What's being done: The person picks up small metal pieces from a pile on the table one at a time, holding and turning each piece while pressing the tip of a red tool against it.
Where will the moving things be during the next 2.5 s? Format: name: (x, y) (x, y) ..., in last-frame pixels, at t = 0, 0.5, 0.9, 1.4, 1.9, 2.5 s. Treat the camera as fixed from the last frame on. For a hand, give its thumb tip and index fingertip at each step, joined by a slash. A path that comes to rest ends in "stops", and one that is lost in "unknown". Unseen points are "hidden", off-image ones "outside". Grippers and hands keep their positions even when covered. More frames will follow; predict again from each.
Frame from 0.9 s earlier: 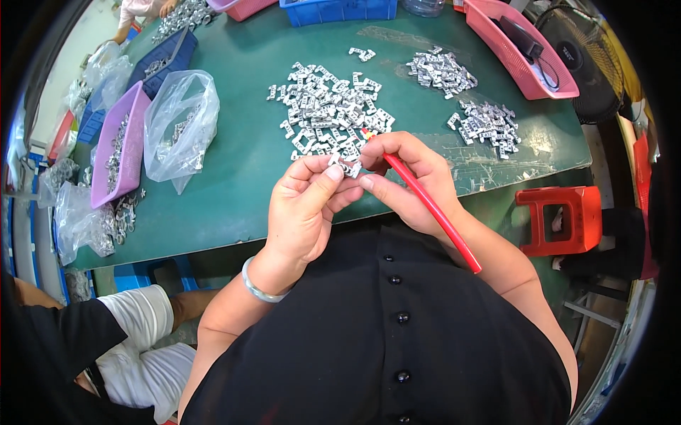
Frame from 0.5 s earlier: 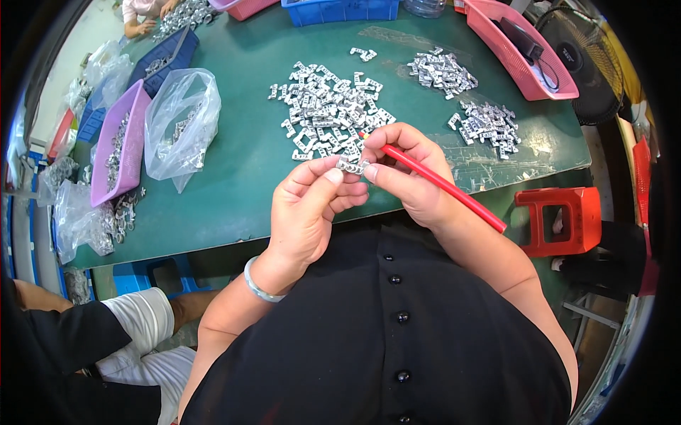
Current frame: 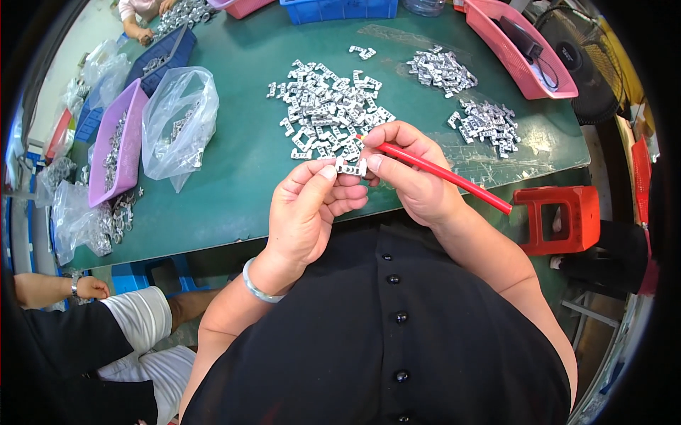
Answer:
long red tool: (436, 171) (435, 187) (437, 189) (435, 190) (437, 187) (426, 202)
left hand: (325, 168)/(340, 160) (331, 168)/(333, 156) (324, 167)/(341, 155) (317, 163)/(353, 165) (318, 167)/(352, 164) (325, 165)/(341, 164)
right hand: (373, 159)/(368, 142) (366, 167)/(367, 144) (371, 162)/(373, 138) (368, 164)/(371, 140) (370, 164)/(373, 140) (364, 175)/(366, 152)

